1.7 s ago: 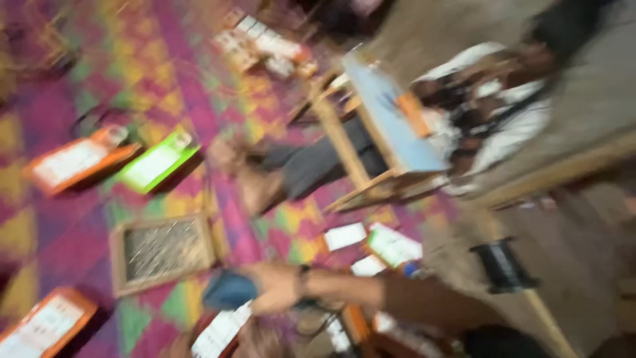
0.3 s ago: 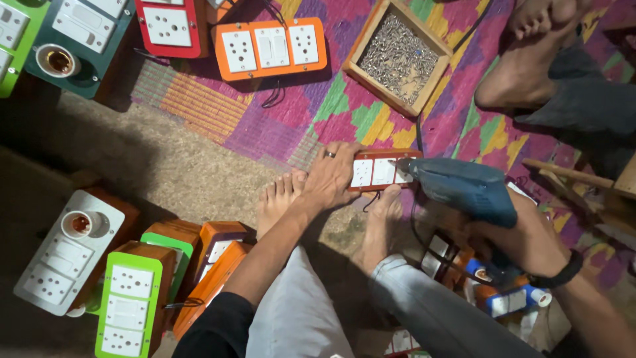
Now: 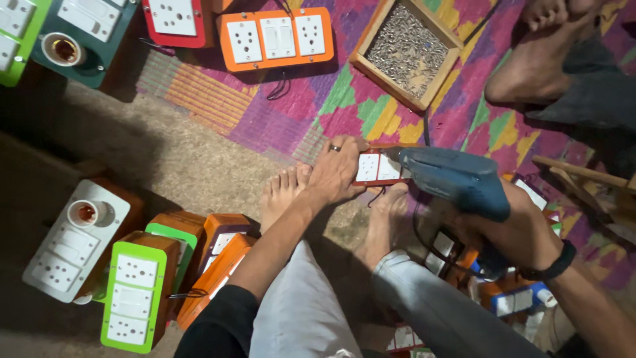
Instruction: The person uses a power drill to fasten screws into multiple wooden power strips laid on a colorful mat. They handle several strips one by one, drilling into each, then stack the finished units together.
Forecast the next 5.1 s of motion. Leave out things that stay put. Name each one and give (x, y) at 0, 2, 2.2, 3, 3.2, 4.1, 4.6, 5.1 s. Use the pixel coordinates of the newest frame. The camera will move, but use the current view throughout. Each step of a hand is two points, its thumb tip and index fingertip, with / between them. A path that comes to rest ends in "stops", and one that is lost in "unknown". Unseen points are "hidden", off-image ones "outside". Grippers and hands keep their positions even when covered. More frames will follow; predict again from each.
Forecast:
blue power drill: (452, 181) hidden (467, 117) (497, 195) (474, 194) (460, 187) (461, 186) (452, 178)
maroon power strip: (376, 166) (225, 285) (208, 280) (193, 292) stops
orange power strip: (277, 39) (277, 39) (277, 39) (360, 152) (364, 164) stops
left hand: (362, 187)/(364, 147) (231, 327)/(163, 310) (236, 300)/(179, 274) (367, 149)/(374, 131) (374, 164)/(381, 147) (377, 161)/(380, 149) (377, 160)/(380, 149) (373, 167)/(379, 148)

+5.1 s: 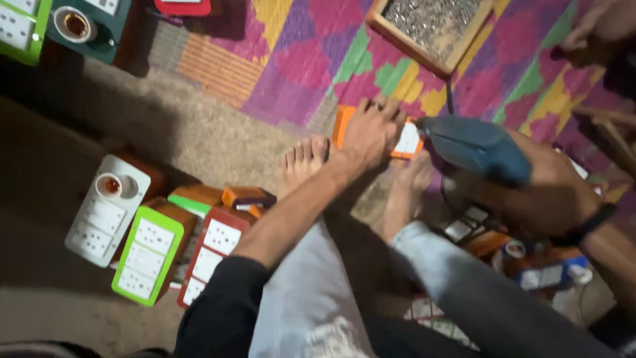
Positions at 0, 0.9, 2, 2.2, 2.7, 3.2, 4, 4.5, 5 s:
blue power drill: (477, 149) (479, 190) (453, 191) (452, 192) (448, 190) (455, 165) (456, 144) (453, 144) (460, 143)
orange power strip: (379, 133) (381, 132) (397, 131) stops
left hand: (391, 138)/(398, 117) (399, 161)/(403, 111) (373, 161)/(371, 109) (374, 161)/(371, 109) (374, 159)/(374, 109) (375, 151)/(377, 107) (377, 145)/(376, 108) stops
right hand: (471, 187)/(467, 141) (487, 229)/(490, 215) (464, 234)/(458, 199) (463, 231)/(460, 203) (458, 231)/(447, 187) (460, 203)/(451, 154) (472, 187)/(469, 150) (472, 189)/(468, 148) (475, 186)/(474, 160)

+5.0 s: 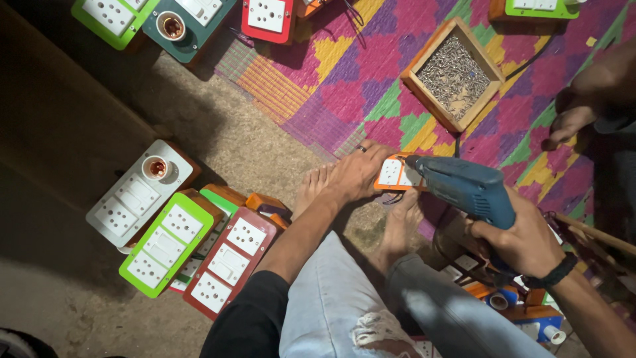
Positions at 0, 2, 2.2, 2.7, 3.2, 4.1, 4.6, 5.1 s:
blue power drill: (465, 189) (500, 162) (493, 164) (505, 174) (490, 182) (503, 218) (499, 214) (495, 212)
orange power strip: (409, 172) (220, 226) (219, 170) (245, 139) stops
red power strip: (268, 16) (268, 16) (268, 16) (268, 16) outside (444, 167) stops
left hand: (388, 181)/(392, 150) (243, 277)/(192, 237) (239, 215)/(196, 175) (234, 91)/(242, 40) (288, 48)/outside (384, 191)/(410, 154) stops
right hand: (475, 228)/(475, 205) (490, 180)/(513, 163) (490, 183)/(505, 163) (489, 191)/(492, 167) (477, 200)/(487, 160) (499, 257)/(497, 239) (496, 252)/(493, 232) (498, 251)/(500, 225)

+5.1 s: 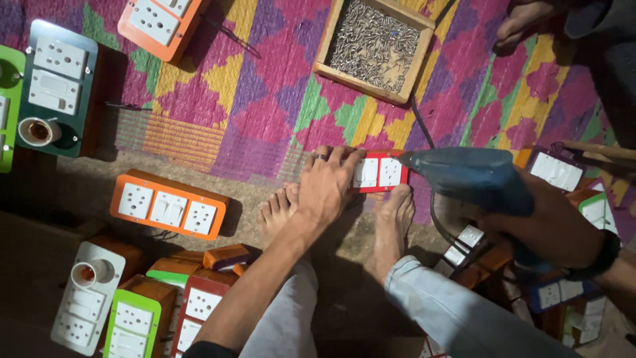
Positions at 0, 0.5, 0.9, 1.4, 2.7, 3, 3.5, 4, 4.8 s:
blue power drill: (473, 179) (480, 180) (475, 177) (455, 174) (459, 220) (445, 221) (422, 214) (462, 196) (446, 217)
left hand: (352, 194)/(361, 149) (352, 194)/(361, 150) (352, 192)/(361, 149) (348, 192)/(363, 145) (349, 193)/(362, 150) (350, 187)/(348, 141) stops
right hand: (487, 224)/(483, 192) (494, 225)/(486, 205) (492, 222)/(480, 188) (471, 211)/(456, 163) (473, 257)/(463, 197) (451, 255)/(437, 194) (435, 255)/(422, 205) (484, 237)/(474, 211) (472, 258)/(443, 191)

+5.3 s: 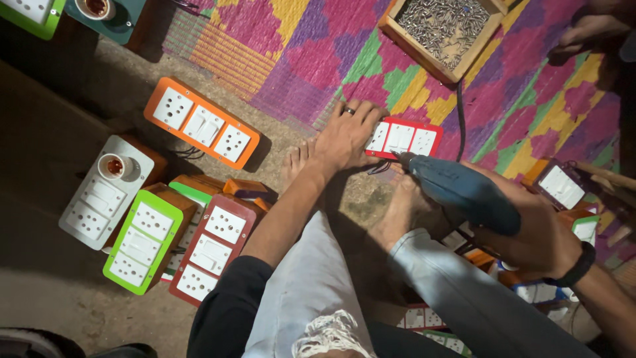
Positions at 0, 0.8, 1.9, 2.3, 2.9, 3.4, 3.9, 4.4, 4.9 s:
blue power drill: (464, 193) (484, 212) (479, 176) (467, 172) (480, 180) (493, 189) (520, 188) (595, 161) (529, 179)
red power strip: (399, 138) (399, 134) (586, 205) (587, 203) (529, 193) (413, 105) (408, 131) (416, 140) (501, 63)
left hand: (377, 161)/(383, 111) (380, 156)/(372, 116) (538, 277)/(524, 170) (537, 251)/(535, 156) (478, 214)/(505, 143) (400, 133)/(390, 80) (389, 160)/(388, 114) (406, 168)/(383, 137) (505, 143)/(471, 74)
right hand: (477, 234)/(466, 167) (497, 245)/(489, 181) (548, 219)/(554, 206) (552, 217)/(556, 202) (535, 218)/(528, 202) (511, 221)/(497, 201) (537, 230)/(525, 209) (599, 214)/(578, 192) (534, 210)/(519, 187)

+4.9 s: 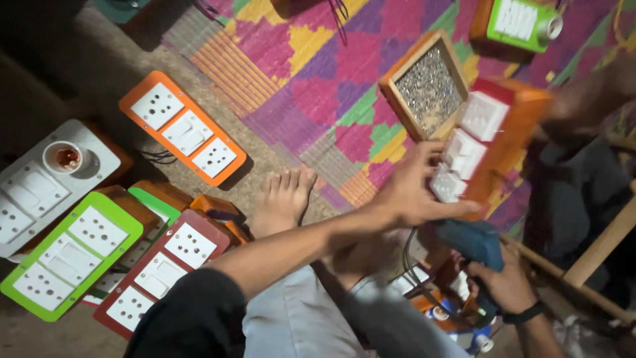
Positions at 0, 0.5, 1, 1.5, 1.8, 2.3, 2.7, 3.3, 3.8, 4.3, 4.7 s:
blue power drill: (469, 242) (444, 216) (445, 219) (481, 254) (472, 236) (446, 248) (438, 249) (408, 255) (450, 245) stops
red power strip: (477, 147) outside outside (608, 189) (436, 159) (394, 192) (393, 193) (390, 193) (393, 191) stops
left hand: (473, 215)/(448, 148) outside outside (545, 240)/(580, 147) (401, 183)/(428, 132) (367, 206)/(383, 168) (366, 206)/(383, 170) (363, 204)/(381, 166) stops
right hand: (470, 270)/(461, 247) (464, 261)/(474, 242) (468, 259)/(469, 246) (470, 266)/(466, 249) (482, 267)/(476, 254) (459, 292)/(454, 258) (449, 293)/(440, 249) (421, 294)/(416, 232) (460, 284)/(455, 252) (456, 284)/(454, 244) (459, 286)/(461, 254)

